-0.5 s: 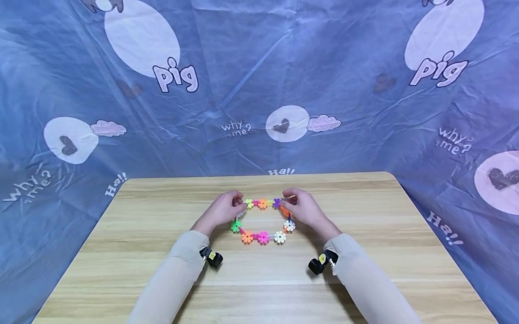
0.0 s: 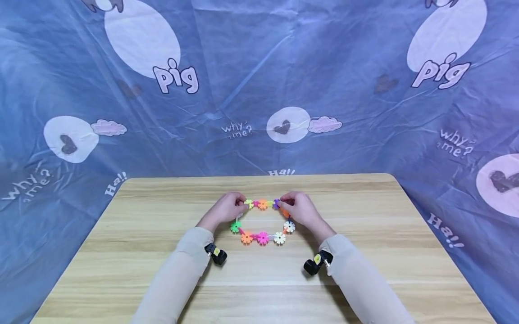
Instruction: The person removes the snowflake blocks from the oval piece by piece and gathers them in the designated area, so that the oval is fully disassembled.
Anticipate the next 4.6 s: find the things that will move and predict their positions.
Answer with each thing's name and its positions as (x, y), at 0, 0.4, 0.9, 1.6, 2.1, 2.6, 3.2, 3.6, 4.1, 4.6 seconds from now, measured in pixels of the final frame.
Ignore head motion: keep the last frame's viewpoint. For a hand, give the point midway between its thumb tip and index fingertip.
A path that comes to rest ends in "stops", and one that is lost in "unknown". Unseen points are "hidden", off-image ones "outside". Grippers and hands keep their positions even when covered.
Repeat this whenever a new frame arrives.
left hand: (251, 206) (251, 204) (249, 201) (250, 202) (252, 204) (263, 206) (270, 211) stops
right hand: (284, 203) (283, 202) (285, 200) (276, 203) (275, 206) (276, 208) stops

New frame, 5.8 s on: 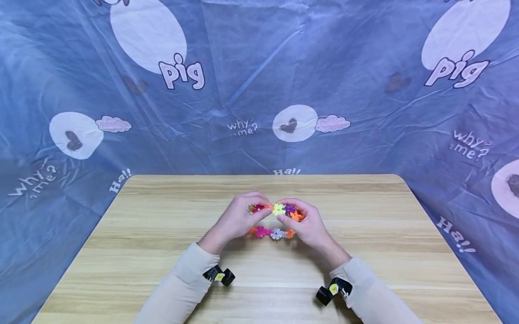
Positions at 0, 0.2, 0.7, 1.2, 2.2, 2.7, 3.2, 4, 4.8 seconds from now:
left hand: (278, 212) (277, 214) (277, 215) (277, 216) (273, 208) (271, 199) (270, 195) (273, 204) (279, 210)

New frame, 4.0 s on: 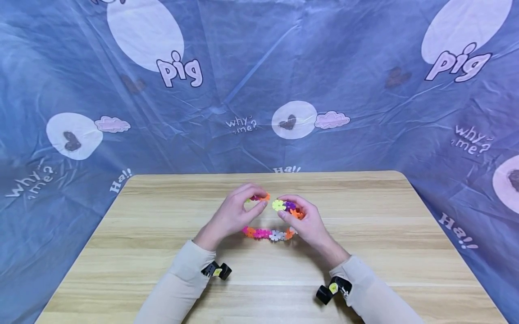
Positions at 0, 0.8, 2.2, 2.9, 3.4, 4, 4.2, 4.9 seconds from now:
yellow snowflake block: (278, 206) (277, 205) (269, 206) stops
purple snowflake block: (289, 206) (288, 205) (280, 205) stops

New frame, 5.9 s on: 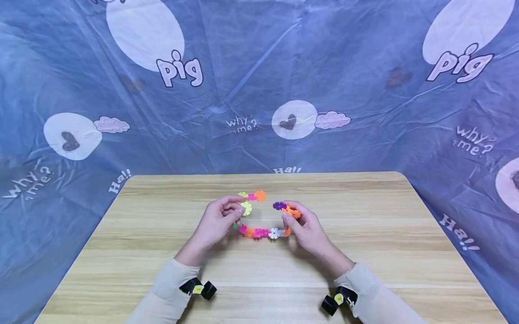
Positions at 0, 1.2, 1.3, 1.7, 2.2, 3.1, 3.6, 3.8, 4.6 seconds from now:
yellow snowflake block: (245, 209) (214, 202) (212, 202) (204, 201) (195, 200) (186, 202) (185, 203) (185, 203) (190, 205)
left hand: (249, 207) (216, 204) (213, 203) (205, 202) (196, 201) (186, 204) (185, 205) (186, 205) (189, 204)

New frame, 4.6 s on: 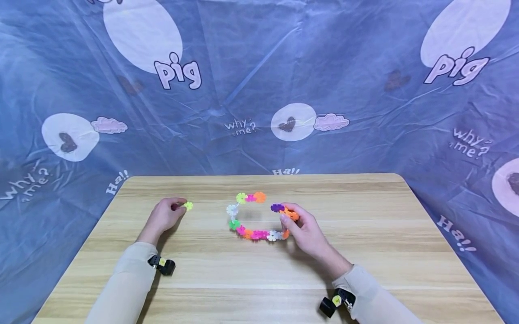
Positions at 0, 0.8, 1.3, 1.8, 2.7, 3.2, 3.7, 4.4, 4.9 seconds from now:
purple snowflake block: (277, 208) (275, 207) (274, 208) (273, 207) (269, 210) (267, 208) stops
left hand: (188, 206) (206, 202) (227, 201) (245, 207) (268, 212) (266, 211) (264, 208) (271, 209) (271, 210)

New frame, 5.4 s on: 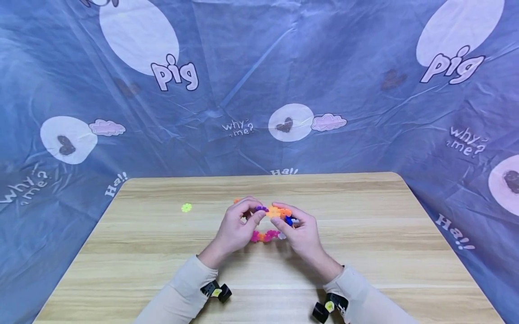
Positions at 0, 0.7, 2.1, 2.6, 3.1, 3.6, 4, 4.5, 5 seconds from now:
purple snowflake block: (261, 210) (257, 209) (215, 193) (208, 195) (201, 194) (197, 198) (197, 202) stops
left hand: (269, 214) (263, 210) (217, 193) (208, 193) (202, 194) (198, 198) (199, 201) stops

